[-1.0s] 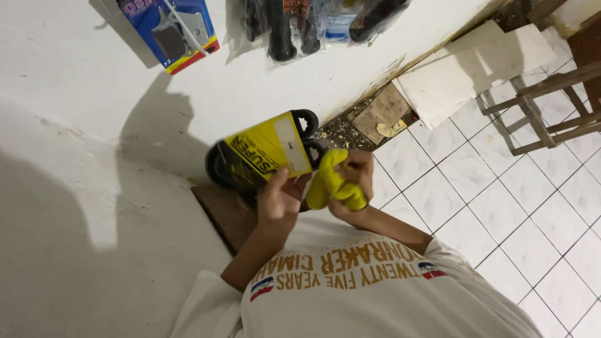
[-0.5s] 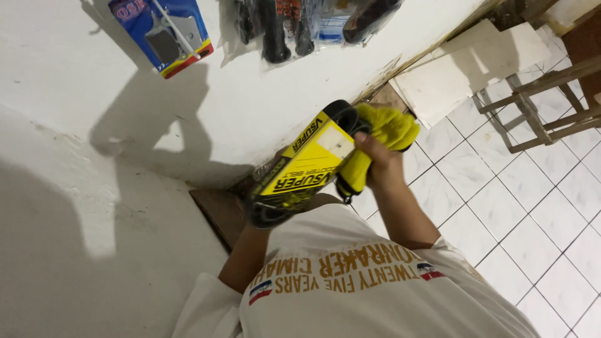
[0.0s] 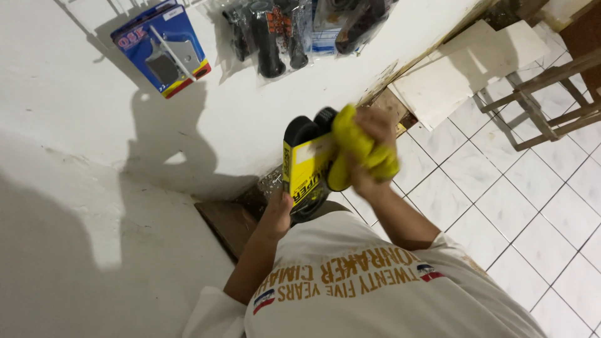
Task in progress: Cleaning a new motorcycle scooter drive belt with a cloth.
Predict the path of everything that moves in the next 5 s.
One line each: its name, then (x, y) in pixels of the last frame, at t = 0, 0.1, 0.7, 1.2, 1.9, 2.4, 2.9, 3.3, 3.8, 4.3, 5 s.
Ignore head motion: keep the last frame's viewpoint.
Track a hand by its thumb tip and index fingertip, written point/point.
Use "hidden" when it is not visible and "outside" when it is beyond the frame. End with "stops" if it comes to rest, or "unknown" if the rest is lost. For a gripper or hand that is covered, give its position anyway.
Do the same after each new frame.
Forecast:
black drive belt in yellow sleeve: (308, 167) (307, 158) (310, 151) (303, 169) (305, 169) (301, 167) (298, 165) (285, 158) (268, 157) (265, 157) (256, 156)
yellow cloth: (360, 150) (311, 199) (311, 182) (339, 154) (336, 164) (333, 165) (294, 213) (296, 217) (321, 188) (324, 193) (309, 212)
left hand: (287, 196)/(298, 184) (288, 191)/(305, 180) (314, 200)/(305, 173) (292, 197)/(310, 183) (305, 201)/(308, 189) (305, 203)/(307, 191) (311, 212)/(307, 195) (300, 204)/(291, 177) (251, 193)/(277, 167) (251, 198)/(273, 168) (242, 196)/(276, 159)
right hand: (348, 153)/(357, 126) (309, 192)/(312, 172) (304, 196)/(308, 171) (336, 152)/(348, 129) (329, 160)/(335, 164) (326, 161)/(332, 155) (290, 211)/(290, 204) (297, 221)/(294, 209) (317, 192)/(321, 174) (316, 195)/(322, 181) (312, 223)/(303, 197)

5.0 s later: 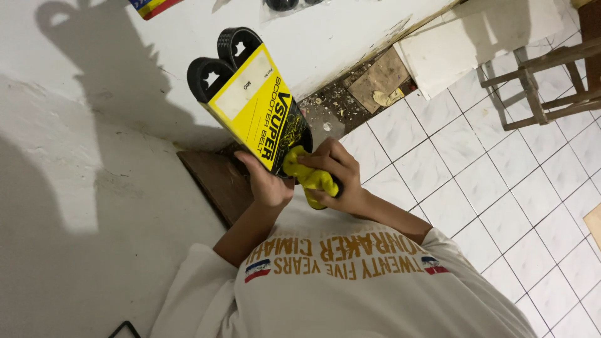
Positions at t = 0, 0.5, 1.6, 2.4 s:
black drive belt in yellow sleeve: (254, 107) (256, 105) (265, 102) (262, 101)
yellow cloth: (309, 176) (302, 185) (324, 165) (328, 167)
left hand: (235, 152)/(276, 113) (242, 152)/(276, 122) (256, 149)/(287, 123) (245, 144)/(280, 116)
right hand: (310, 187)/(304, 159) (298, 199)/(295, 171) (317, 170)/(316, 145) (323, 181)/(319, 146)

